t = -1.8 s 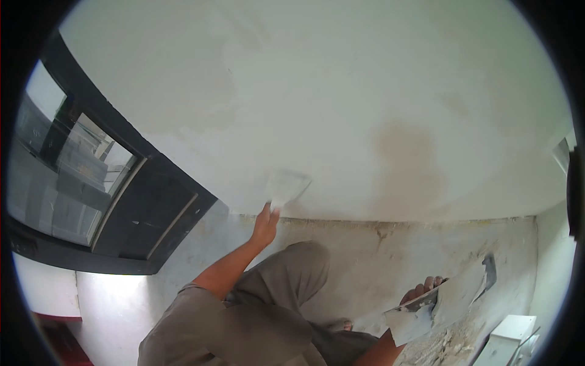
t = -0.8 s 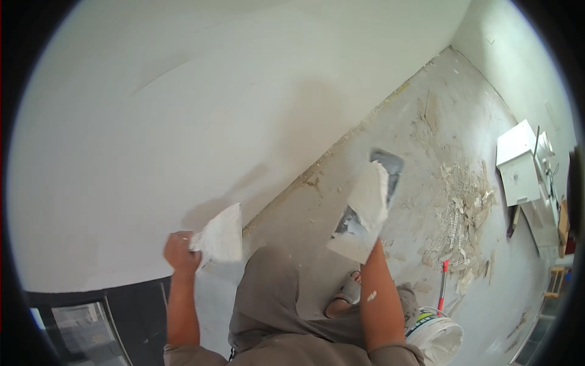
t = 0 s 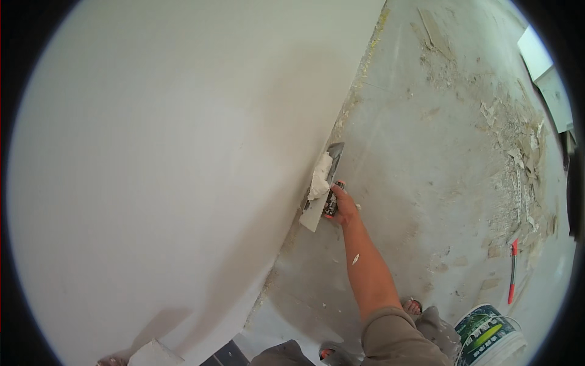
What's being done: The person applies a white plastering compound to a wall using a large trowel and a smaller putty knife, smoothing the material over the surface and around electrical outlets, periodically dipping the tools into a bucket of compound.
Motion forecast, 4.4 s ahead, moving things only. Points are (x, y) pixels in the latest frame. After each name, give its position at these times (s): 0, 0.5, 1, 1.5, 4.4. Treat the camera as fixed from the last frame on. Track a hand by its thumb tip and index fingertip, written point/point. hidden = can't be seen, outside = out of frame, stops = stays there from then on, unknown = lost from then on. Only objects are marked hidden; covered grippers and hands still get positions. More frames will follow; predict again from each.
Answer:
plaster-covered putty knife: (154, 355) (151, 345) outside (239, 349) hidden
large steel trowel with orange-tipped handle: (323, 187) (308, 172) (206, 219) hidden (356, 115)
left hand: (115, 358)/(111, 357) (115, 354)/(110, 352) outside (207, 346)/(206, 342) unknown
right hand: (331, 182)/(329, 183) (318, 169)/(318, 171) (237, 217)/(248, 201) unknown

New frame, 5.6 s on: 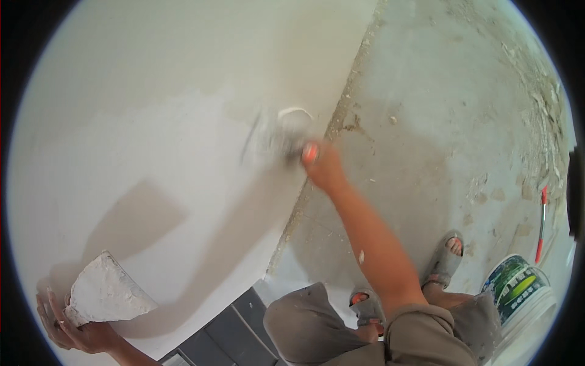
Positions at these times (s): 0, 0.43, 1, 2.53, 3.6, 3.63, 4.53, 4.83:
plaster-covered putty knife: (105, 294) (119, 313) (147, 343) (360, 245) (332, 321) (332, 319) (382, 323) (335, 299)
large steel trowel with orange-tipped handle: (285, 137) (327, 150) (242, 100) hidden (293, 242) (294, 242) (445, 227) (451, 156)
right hand: (299, 164)/(300, 156) (332, 152)/(334, 145) (244, 104)/(251, 76) unknown

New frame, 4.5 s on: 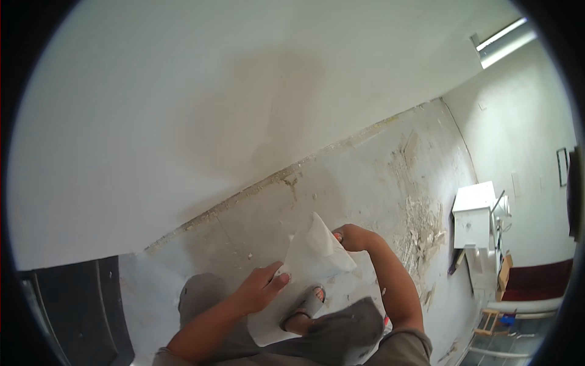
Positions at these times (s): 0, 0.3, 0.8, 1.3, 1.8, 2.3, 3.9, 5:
plaster-covered putty knife: (314, 254) (275, 238) (265, 241) (252, 258) (261, 258) (229, 267) (197, 316) (239, 299)
large steel trowel with orange-tipped handle: (337, 237) (348, 212) (306, 167) (321, 144) (461, 73) hidden (286, 172) hidden
left hand: (288, 273)/(284, 267) (265, 257)/(264, 257) (273, 256)/(273, 267) (258, 272)/(260, 281) (257, 284)/(253, 278) (230, 285)/(231, 283) (232, 318)/(227, 321) (232, 327)/(240, 306)
right hand: (335, 249)/(336, 243) (350, 218)/(351, 213) (311, 169)/(310, 168) (327, 147)/(323, 145) (475, 86)/(465, 77) unknown

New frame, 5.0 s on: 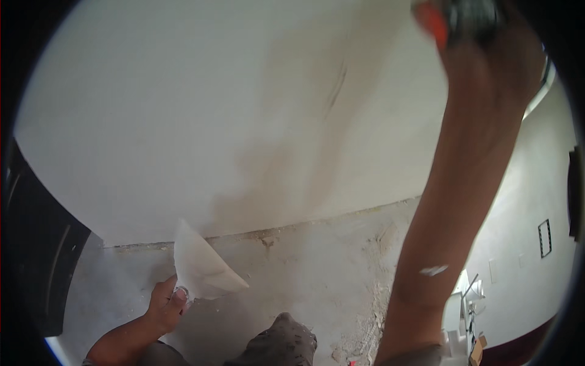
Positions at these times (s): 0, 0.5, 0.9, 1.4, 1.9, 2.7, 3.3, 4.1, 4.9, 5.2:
plaster-covered putty knife: (201, 270) (197, 276) (198, 256) (200, 248) (192, 245) (160, 219) (163, 224) (149, 242) stops
large steel trowel with orange-tipped handle: (457, 18) (238, 269) (348, 193) (369, 161) (367, 158) (229, 263) (273, 254) (273, 231) (305, 210) (307, 209)
left hand: (184, 287)/(196, 285) (184, 297)/(195, 300) (194, 278)/(193, 278) (196, 267)/(193, 270) (186, 263)/(186, 267) (183, 259)/(172, 256) (183, 259)/(176, 259) (175, 277)/(168, 281) (180, 278)/(167, 280) (179, 278)/(164, 277)
right hand: outside (248, 272)/(243, 265) (347, 210)/(346, 207) (373, 171)/(365, 173) (375, 166)/(367, 167) (238, 293)/(238, 277) (275, 259)/(272, 256) (279, 235)/(279, 233) (304, 219)/(307, 219) (306, 218)/(308, 219)

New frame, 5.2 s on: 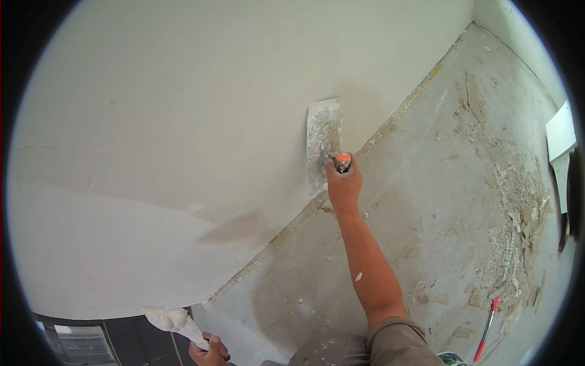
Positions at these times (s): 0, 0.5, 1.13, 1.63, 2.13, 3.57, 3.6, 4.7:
plaster-covered putty knife: (175, 321) (178, 318) (177, 316) (178, 316) (178, 314) (198, 329) (197, 330) (241, 323)
large steel trowel with orange-tipped handle: (324, 146) (324, 146) (325, 147) (328, 147) (298, 171) (363, 143) (364, 139) (278, 294)
left hand: (212, 333)/(206, 335) (214, 330)/(211, 334) (215, 329)/(211, 333) (215, 329)/(211, 332) (214, 325)/(209, 328) (246, 342)/(247, 348) (245, 343)/(245, 350) (248, 339)/(260, 345)
right hand: (331, 159)/(338, 156) (331, 159)/(338, 156) (333, 160)/(339, 156) (335, 159)/(341, 155) (312, 198)/(319, 188) (372, 142)/(370, 143) (372, 139)/(370, 139) (280, 291)/(274, 278)

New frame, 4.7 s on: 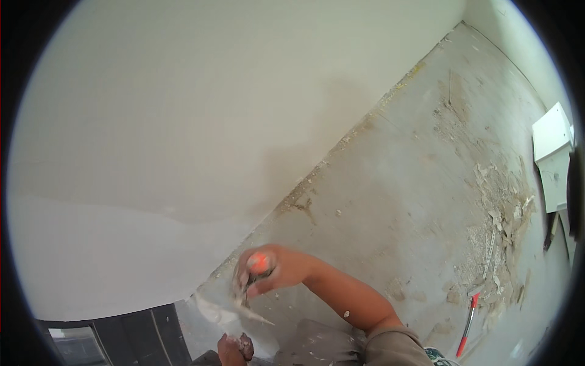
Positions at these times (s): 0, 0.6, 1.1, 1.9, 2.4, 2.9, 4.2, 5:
plaster-covered putty knife: (219, 318) (191, 323) (189, 326) (252, 308) (223, 338) (243, 322) (239, 308) (224, 337)
large steel trowel with orange-tipped handle: (249, 291) (320, 181) (304, 154) hidden (134, 347) (343, 282) (308, 296) (285, 249)
left hand: (226, 333)/(239, 339) (220, 335)/(229, 340) (205, 335)/(213, 346) (252, 326)/(259, 327) (223, 355)/(241, 354) (246, 341)/(252, 337) (229, 332)/(228, 318) (224, 361)/(217, 349)
right hand: (250, 288)/(245, 276) (326, 182)/(328, 181) (312, 157)/(318, 154) unknown

